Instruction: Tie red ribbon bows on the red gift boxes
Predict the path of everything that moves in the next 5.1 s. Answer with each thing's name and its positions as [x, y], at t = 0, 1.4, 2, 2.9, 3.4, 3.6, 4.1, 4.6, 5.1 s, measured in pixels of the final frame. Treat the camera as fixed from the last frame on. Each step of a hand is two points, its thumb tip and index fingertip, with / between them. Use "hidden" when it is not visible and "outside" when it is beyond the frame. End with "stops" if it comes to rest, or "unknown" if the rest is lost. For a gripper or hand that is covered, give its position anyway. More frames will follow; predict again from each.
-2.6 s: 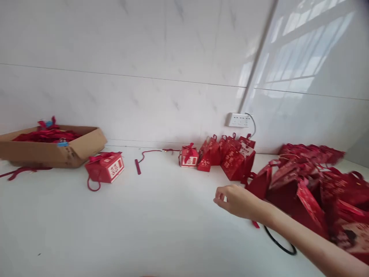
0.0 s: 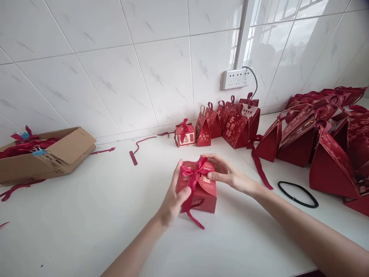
left hand: [187, 183]/[182, 161] [197, 191]/[184, 168] [188, 166]/[187, 177] [188, 172]/[189, 179] [187, 174]/[185, 182] [186, 174]/[184, 183] [187, 173]/[185, 184] [184, 171]/[184, 183] [186, 174]/[185, 184]
right hand: [206, 176]/[200, 161] [214, 198]/[231, 208] [218, 151]/[216, 167] [207, 174]/[214, 175] [207, 174]/[219, 180] [207, 175]/[215, 179] [209, 177]/[223, 182] [210, 163]/[228, 176] [210, 167]/[224, 180]

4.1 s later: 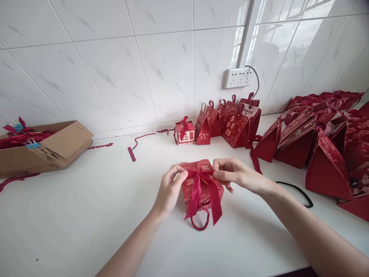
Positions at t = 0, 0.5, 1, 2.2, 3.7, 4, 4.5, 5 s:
red gift box with ribbon bow and rope handles: [201, 187] [201, 187] [201, 186] [201, 190] [206, 208] [214, 208] [216, 209] [213, 211]
left hand: [187, 169]/[185, 180] [184, 167]/[184, 179] [186, 170]/[184, 180] [167, 169]/[164, 177] [162, 160]/[154, 175] [150, 150]/[142, 168] [188, 268]/[179, 249] [168, 183]/[163, 195]
right hand: [209, 174]/[222, 179] [210, 160]/[228, 174] [211, 164]/[223, 178] [227, 177]/[243, 180] [239, 190]/[249, 190] [249, 170]/[259, 178] [220, 159]/[225, 169] [232, 172]/[239, 175]

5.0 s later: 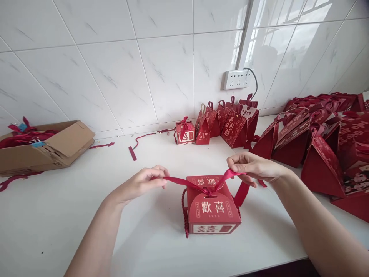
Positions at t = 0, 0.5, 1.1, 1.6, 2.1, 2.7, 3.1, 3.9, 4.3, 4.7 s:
red gift box with ribbon bow and rope handles: [211, 206] [213, 207] [215, 223] [222, 241] [210, 211] [204, 209] [205, 209] [205, 213] [212, 221] [211, 222]
left hand: [168, 180]/[164, 191] [123, 156]/[120, 177] [194, 117]/[187, 103] [171, 127]/[169, 126] [195, 195]/[183, 201] [188, 190]/[173, 202] [188, 194]/[174, 200] [185, 200]/[165, 201] [192, 207]/[174, 214] [193, 198]/[184, 203]
right hand: [229, 170]/[236, 173] [269, 157]/[260, 154] [207, 113]/[215, 139] [257, 129]/[238, 150] [222, 190]/[233, 200] [226, 193]/[232, 203] [223, 198]/[233, 209] [230, 201]/[247, 208] [236, 208]/[244, 221] [206, 190]/[203, 196]

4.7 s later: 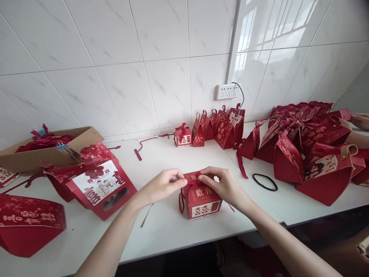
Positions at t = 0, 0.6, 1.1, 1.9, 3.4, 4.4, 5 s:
left hand: [189, 181]/[183, 186] [186, 179]/[185, 187] [205, 166]/[198, 174] [195, 183]/[198, 188] [189, 176]/[189, 185] [188, 182]/[187, 196] [185, 184]/[185, 198]
right hand: [197, 175]/[196, 181] [200, 177]/[200, 172] [201, 178]/[198, 182] [201, 175]/[199, 179] [212, 179]/[210, 184] [211, 175]/[216, 186] [216, 176]/[220, 188]

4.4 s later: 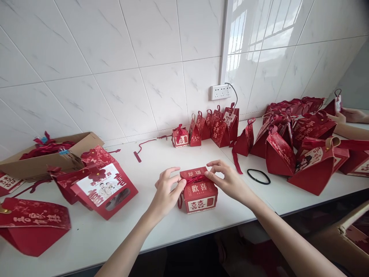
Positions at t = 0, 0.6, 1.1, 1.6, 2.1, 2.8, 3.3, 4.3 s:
red gift box with ribbon bow and rope handles: [198, 191] [197, 192] [195, 194] [202, 188] [199, 191] [192, 198] [192, 198] [196, 199]
left hand: [184, 179]/[183, 192] [181, 181]/[182, 194] [183, 172]/[183, 181] [195, 162]/[195, 167] [188, 179]/[185, 183] [184, 172]/[184, 179] [179, 179]/[179, 183] [179, 187]/[180, 188]
right hand: [205, 171]/[210, 181] [209, 172]/[214, 183] [205, 196]/[209, 202] [209, 193]/[208, 201] [206, 188]/[202, 179] [203, 188]/[204, 185] [206, 187]/[205, 188] [194, 168]/[195, 173]

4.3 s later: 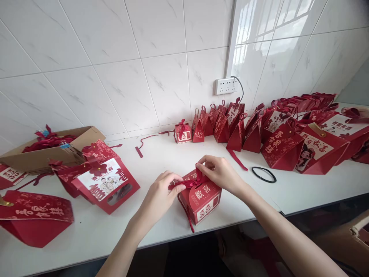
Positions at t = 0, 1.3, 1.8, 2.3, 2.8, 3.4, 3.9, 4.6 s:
red gift box with ribbon bow and rope handles: [199, 196] [192, 181] [192, 181] [196, 191] [198, 191] [192, 155] [187, 168] [183, 168]
left hand: [183, 184]/[183, 184] [186, 159]/[187, 160] [183, 166]/[186, 162] [181, 190]/[184, 168] [183, 179]/[190, 161] [190, 163]/[182, 158] [182, 155]/[181, 157] [176, 159]/[173, 165]
right hand: [198, 165]/[199, 170] [198, 156]/[201, 163] [199, 158]/[201, 163] [213, 198]/[192, 175] [219, 196]/[192, 161] [199, 165]/[197, 139] [187, 175]/[194, 154] [195, 159]/[197, 162]

